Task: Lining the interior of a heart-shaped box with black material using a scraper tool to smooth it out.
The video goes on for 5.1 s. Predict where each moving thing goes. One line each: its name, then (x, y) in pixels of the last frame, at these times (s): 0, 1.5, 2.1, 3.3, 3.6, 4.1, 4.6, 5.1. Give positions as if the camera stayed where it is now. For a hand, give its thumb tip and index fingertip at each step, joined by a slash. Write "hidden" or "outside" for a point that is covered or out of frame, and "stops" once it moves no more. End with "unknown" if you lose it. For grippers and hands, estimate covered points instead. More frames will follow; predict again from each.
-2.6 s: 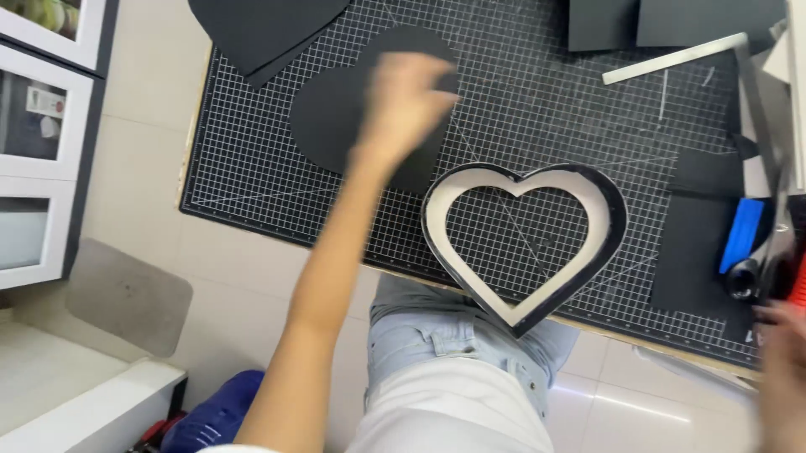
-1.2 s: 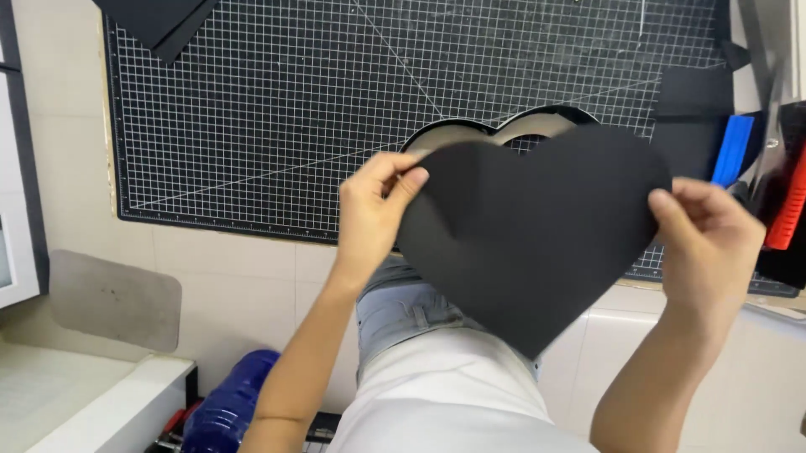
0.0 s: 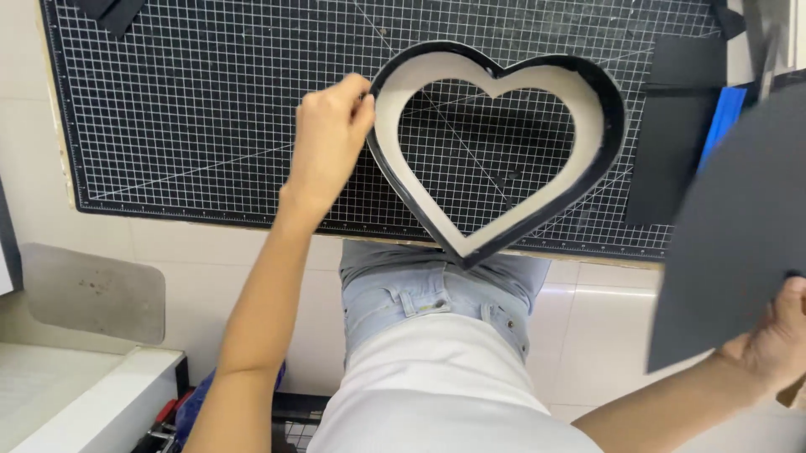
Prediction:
heart-shaped box: (494, 145) (395, 53) (509, 149) (530, 141) (526, 140) (527, 142) (528, 150) (530, 154)
black heart-shaped sheet: (743, 226) hidden (731, 200) (537, 158) (534, 155) (534, 156) (534, 162) (533, 163)
left hand: (371, 100)/(377, 101) (293, 37)/outside (406, 98)/(414, 76) (412, 97)/(421, 80) (411, 98)/(420, 81) (424, 103)/(424, 79) (419, 113)/(431, 81) (421, 113)/(433, 82)

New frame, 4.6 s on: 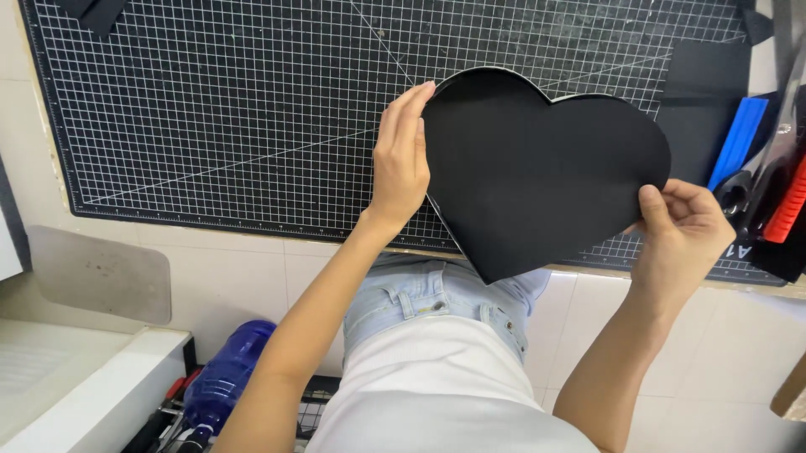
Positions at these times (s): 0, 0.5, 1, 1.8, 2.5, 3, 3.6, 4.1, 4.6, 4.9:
left hand: (418, 121)/(430, 88) (420, 122)/(433, 89) (421, 122)/(434, 89) (422, 122)/(436, 90) (499, 152)/(514, 125) (541, 178)/(548, 119) (528, 153)/(514, 99) (528, 154)/(508, 91) (530, 159)/(517, 101) (533, 166)/(551, 124)
right hand: (650, 185)/(658, 185) (645, 179)/(655, 182) (639, 176)/(649, 179) (629, 175)/(636, 174) (611, 165)/(630, 149) (538, 158)/(577, 115) (522, 166)/(552, 116) (525, 164)/(550, 114) (534, 165)/(571, 114) (540, 154)/(566, 109)

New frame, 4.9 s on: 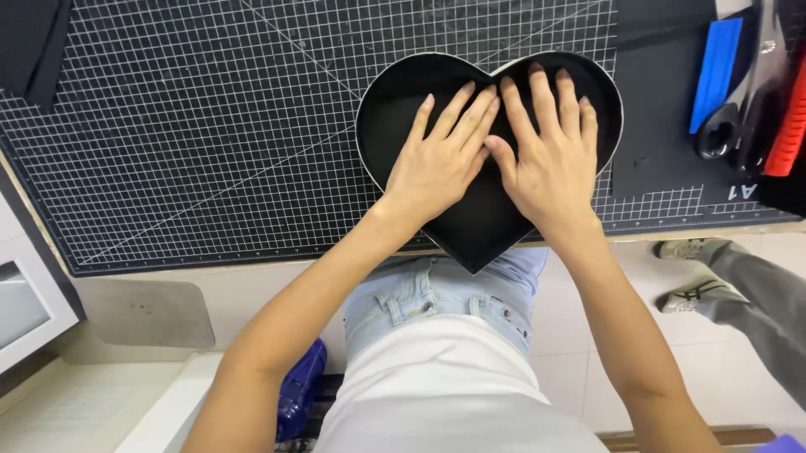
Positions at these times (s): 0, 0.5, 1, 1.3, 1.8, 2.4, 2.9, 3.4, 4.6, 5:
left hand: (488, 147)/(496, 99) (479, 140)/(484, 91) (429, 129)/(423, 80) (406, 149)/(406, 116) (376, 178)/(339, 151) (370, 183)/(334, 152) (370, 183)/(334, 151) (371, 184)/(333, 149) (558, 173)/(595, 130) (547, 187)/(586, 168)
right hand: (485, 135)/(506, 81) (500, 115)/(531, 72) (514, 122)/(567, 85) (477, 181)/(502, 107) (426, 229)/(398, 191) (422, 179)/(388, 163) (406, 178)/(368, 155) (418, 214)/(385, 182) (591, 187)/(600, 142) (590, 185)/(598, 142)

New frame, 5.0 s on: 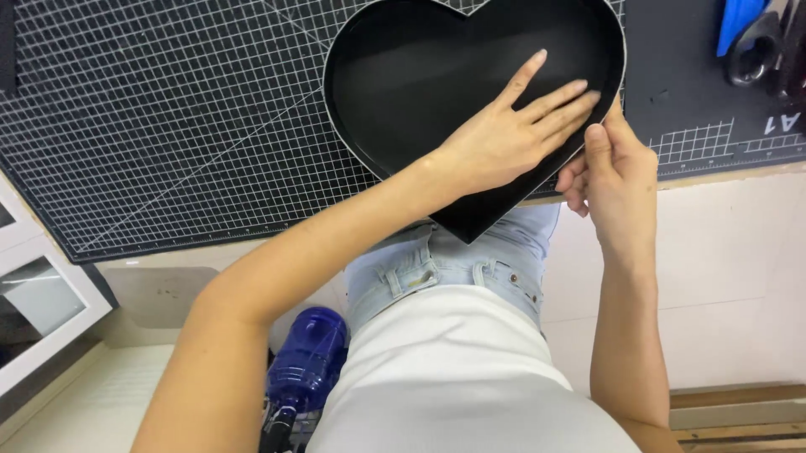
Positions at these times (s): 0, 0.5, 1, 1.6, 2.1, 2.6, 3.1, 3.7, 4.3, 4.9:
left hand: (548, 136)/(591, 110) (573, 90)/(602, 70) (542, 156)/(562, 145) (475, 218)/(497, 212) (445, 261)/(489, 186) (455, 205)/(482, 192) (449, 212)/(455, 201) (331, 111)/(286, 69) (319, 109)/(271, 65) (320, 110)/(284, 68)
right hand: (594, 126)/(603, 75) (593, 129)/(601, 79) (593, 133)/(599, 80) (594, 124)/(599, 76) (593, 119)/(604, 78) (526, 187)/(495, 179) (492, 193)/(491, 138) (395, 143)/(396, 51) (360, 156)/(338, 99) (411, 185)/(373, 159)

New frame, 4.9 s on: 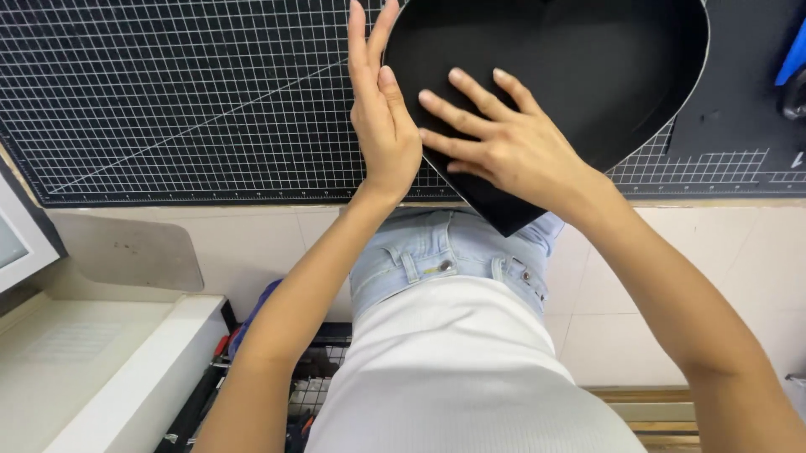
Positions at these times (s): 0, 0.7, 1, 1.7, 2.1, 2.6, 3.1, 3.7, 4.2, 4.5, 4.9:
heart-shaped box: (540, 94) (546, 97) (548, 98) (539, 104) (539, 103) (540, 102) (534, 103) (533, 118) (578, 143) (556, 154) (542, 157)
black heart-shaped sheet: (540, 97) (542, 99) (543, 100) (533, 106) (530, 104) (537, 105) (528, 105) (535, 121) (578, 143) (556, 154) (542, 157)
left hand: (383, 69)/(353, 13) (385, 70)/(362, 16) (386, 71)/(364, 16) (542, 173)/(603, 98) (531, 204)/(588, 126) (502, 202)/(589, 105) (488, 218)/(575, 107) (511, 130)/(524, 3) (500, 123)/(502, 94) (478, 152)/(482, 116) (444, 166)/(468, 98)
right hand: (452, 167)/(419, 134) (495, 188)/(512, 168) (508, 216)/(519, 177) (581, 196)/(557, 230) (587, 189)/(564, 221) (597, 181)/(571, 215) (594, 179)/(570, 214) (612, 169)/(625, 198) (653, 170)/(696, 125) (634, 186)/(635, 165) (637, 175)/(625, 167)

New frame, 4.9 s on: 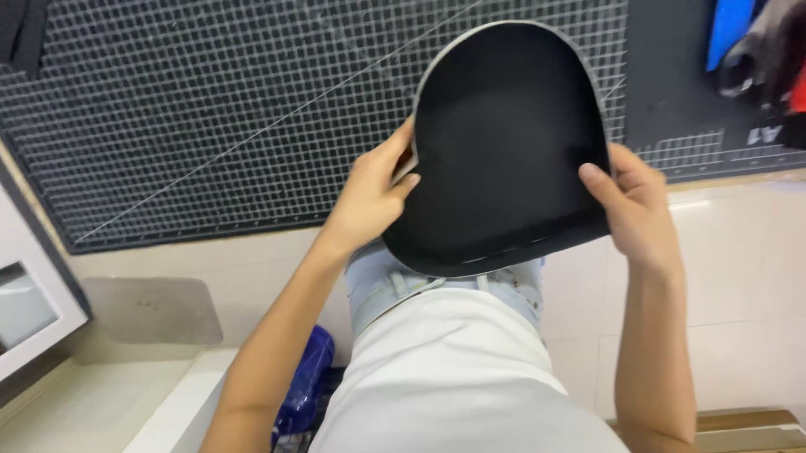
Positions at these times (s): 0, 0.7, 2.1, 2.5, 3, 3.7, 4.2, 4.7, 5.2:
heart-shaped box: (500, 157) (431, 113) (425, 121) stops
black heart-shaped sheet: (500, 157) (430, 117) (425, 124) stops
white bone folder scraper: hidden hidden hidden (496, 66) (467, 143) (460, 133) (456, 115) (477, 83) (483, 88)
left hand: (413, 176)/(424, 113) (383, 69)/outside (363, 80)/outside (358, 71)/(357, 1) (362, 71)/(369, 11) (363, 72)/(369, 12) (353, 66)/(368, 11) stops
right hand: (591, 163)/(581, 159) outside unknown

